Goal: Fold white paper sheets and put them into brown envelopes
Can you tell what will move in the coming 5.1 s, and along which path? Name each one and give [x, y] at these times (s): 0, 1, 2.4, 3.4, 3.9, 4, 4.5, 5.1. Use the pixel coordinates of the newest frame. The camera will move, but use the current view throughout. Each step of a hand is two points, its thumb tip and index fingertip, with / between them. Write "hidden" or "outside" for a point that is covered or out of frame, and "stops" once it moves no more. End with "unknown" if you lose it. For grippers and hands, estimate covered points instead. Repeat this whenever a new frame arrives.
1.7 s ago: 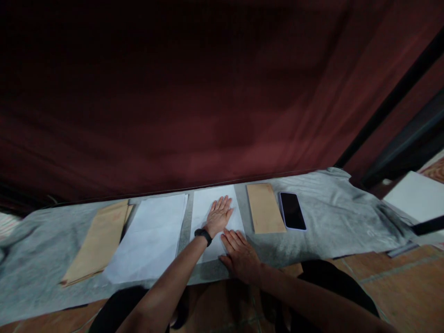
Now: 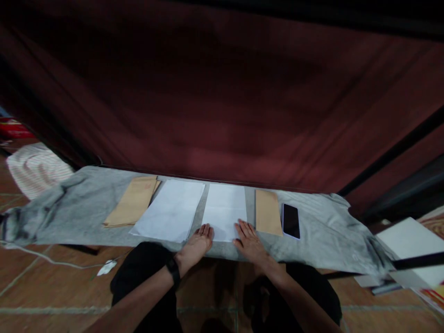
white paper sheet: [225, 211] [221, 221] [223, 215] stops
left hand: [207, 241]/[213, 233] [197, 238]/[201, 233] [223, 216]/[224, 206] [217, 216]/[216, 204] [220, 218]/[219, 207] [218, 220]/[217, 209] [214, 224]/[214, 213] [213, 224]/[214, 211]
right hand: [235, 241]/[235, 226] [245, 239]/[242, 238] [228, 216]/[226, 206] [224, 225]/[225, 214] [233, 228]/[234, 216] [234, 229]/[237, 216] [224, 223]/[226, 212] [232, 215]/[236, 206]

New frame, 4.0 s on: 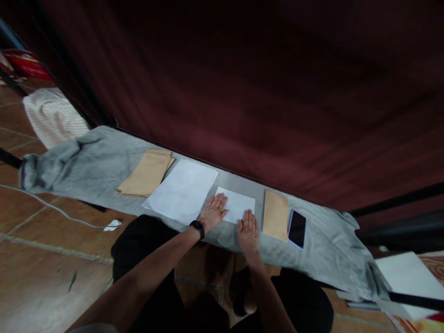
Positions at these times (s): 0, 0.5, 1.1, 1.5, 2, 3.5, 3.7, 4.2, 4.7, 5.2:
left hand: [227, 211]/[227, 199] [222, 213]/[224, 203] [221, 213]/[224, 200] [240, 208]/[242, 198] [225, 195]/[225, 188] [224, 207]/[223, 192] [220, 207]/[221, 192] [233, 217]/[235, 205] [233, 214]/[236, 202] [232, 214]/[233, 201]
right hand: [241, 224]/[246, 211] [233, 215]/[236, 204] [241, 209]/[246, 200] [244, 211]/[248, 202] [242, 210]/[248, 201] [239, 230]/[234, 232] [238, 227]/[232, 224] [235, 219]/[238, 208] [243, 224]/[249, 214] [243, 224]/[250, 214]

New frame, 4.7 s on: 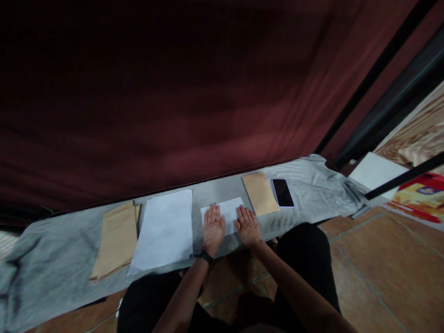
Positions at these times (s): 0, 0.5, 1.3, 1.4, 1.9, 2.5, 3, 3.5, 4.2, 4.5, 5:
white paper sheet: [225, 217] [224, 218] [224, 218] [224, 219] [226, 221] [217, 222] [227, 225] [229, 233] [231, 235] [231, 234] [224, 215]
left hand: [223, 219]/[220, 207] [222, 221]/[218, 208] [229, 234]/[225, 219] [228, 235]/[224, 220] [233, 243]/[230, 227] [223, 239]/[222, 237] [222, 241]/[223, 238] [213, 248]/[222, 241] [212, 253]/[225, 238] [209, 257]/[224, 238] [213, 227]/[215, 231]
right hand: [237, 222]/[237, 209] [237, 222]/[237, 209] [245, 221]/[245, 211] [245, 220]/[246, 212] [245, 225]/[245, 229] [230, 230]/[225, 228] [239, 221]/[237, 209] [246, 237]/[240, 233] [225, 231]/[219, 221] [243, 223]/[234, 216] [248, 220]/[245, 220]

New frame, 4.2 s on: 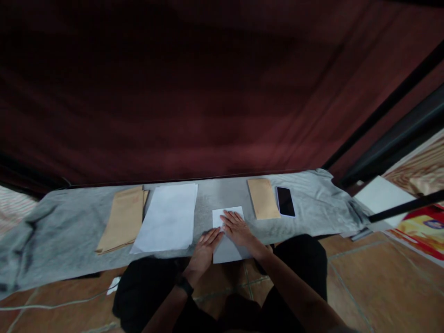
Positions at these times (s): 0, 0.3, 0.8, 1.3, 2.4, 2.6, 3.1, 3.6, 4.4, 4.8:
white paper sheet: [230, 233] [230, 232] [228, 212] [227, 219] stops
left hand: [210, 247]/[225, 235] [207, 250]/[223, 235] [216, 221]/[217, 225] [216, 210]/[215, 208] [227, 222]/[225, 210] [227, 222]/[225, 210] [227, 222]/[225, 209] [228, 224]/[228, 213] [259, 208]/[256, 209] [261, 206]/[258, 207]
right hand: [226, 228]/[221, 218] [244, 224]/[236, 215] [250, 221]/[247, 220] [243, 214]/[241, 209] [252, 198]/[256, 187] [253, 194]/[257, 186] [253, 188]/[259, 182] [233, 215]/[236, 203] [280, 220]/[279, 214] [280, 212]/[280, 213]

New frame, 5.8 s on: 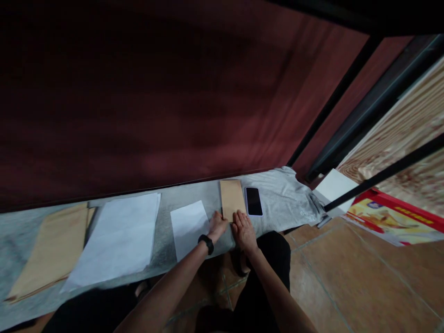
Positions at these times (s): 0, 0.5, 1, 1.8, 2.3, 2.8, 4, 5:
left hand: [227, 221]/[225, 217] [237, 206]/[236, 197] [240, 202]/[241, 193] [209, 221]/[207, 208] [188, 260]/[193, 245] [181, 262]/[192, 251] [187, 255]/[182, 237] unknown
right hand: [234, 226]/[234, 215] [234, 225]/[233, 215] [234, 225]/[234, 213] [234, 226]/[235, 214] [210, 256]/[205, 242] [189, 239]/[181, 232] [207, 250]/[203, 235] [212, 234]/[214, 218]

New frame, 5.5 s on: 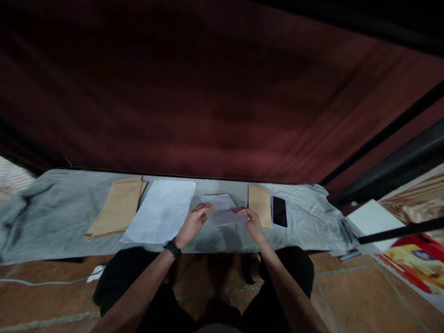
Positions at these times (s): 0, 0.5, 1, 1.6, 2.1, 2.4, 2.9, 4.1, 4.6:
white paper sheet: [223, 212] [219, 227] stops
left hand: [204, 216]/[213, 213] [198, 237]/[212, 231] [233, 232]/[236, 222] [206, 264]/[212, 242] [199, 250]/[211, 242] [199, 248]/[211, 238] [198, 242]/[210, 233] [202, 243]/[215, 229] [203, 245]/[215, 234]
right hand: [241, 218]/[237, 214] [240, 247]/[228, 237] [237, 253]/[228, 237] [236, 251]/[229, 238] [238, 251]/[229, 238] [241, 249]/[230, 236] [241, 240]/[231, 233] [219, 222]/[217, 211] [227, 221]/[226, 211]

